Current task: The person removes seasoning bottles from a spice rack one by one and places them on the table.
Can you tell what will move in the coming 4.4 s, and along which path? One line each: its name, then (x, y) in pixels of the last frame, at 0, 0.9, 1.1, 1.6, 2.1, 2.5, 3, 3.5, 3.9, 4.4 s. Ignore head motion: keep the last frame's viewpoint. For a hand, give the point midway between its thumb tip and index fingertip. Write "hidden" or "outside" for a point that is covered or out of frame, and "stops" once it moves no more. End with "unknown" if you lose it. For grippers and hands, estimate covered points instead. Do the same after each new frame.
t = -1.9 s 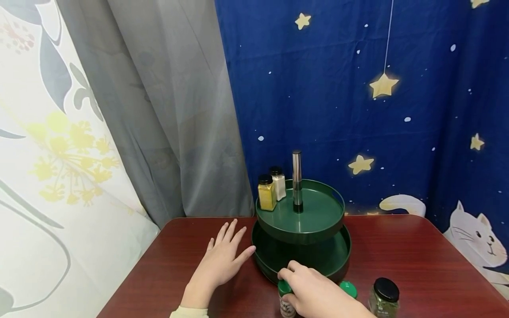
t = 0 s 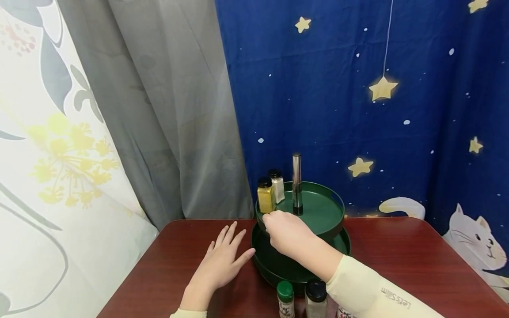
black-capped bottle of yellow seasoning: (266, 196) (266, 196) (266, 196) (266, 196) (266, 196) (304, 220) (304, 219) (308, 203) (301, 210) (263, 262)
right hand: (265, 233) (314, 239) (330, 231) (337, 213) (304, 196) (293, 209) (292, 210) (298, 191) (290, 197) (252, 248)

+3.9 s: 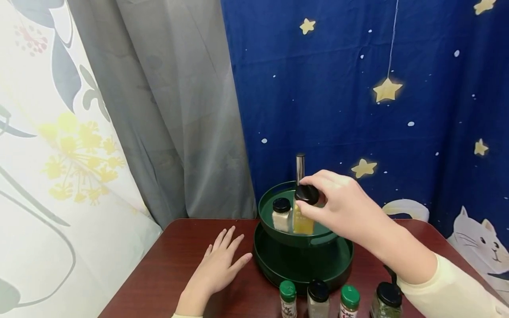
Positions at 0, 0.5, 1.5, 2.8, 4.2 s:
black-capped bottle of yellow seasoning: (305, 210) (268, 260) (257, 296) (256, 302) (256, 301)
right hand: (294, 196) (256, 246) (242, 287) (245, 296) (245, 294)

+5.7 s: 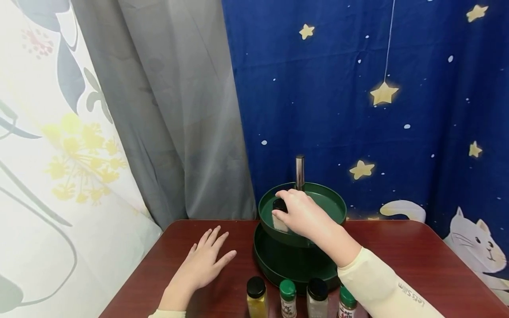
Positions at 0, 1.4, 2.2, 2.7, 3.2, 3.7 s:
black-capped bottle of white seasoning: (280, 216) (280, 205) (236, 242) (215, 288) (211, 300) (209, 302)
right hand: (270, 205) (269, 191) (226, 230) (203, 282) (202, 294) (201, 297)

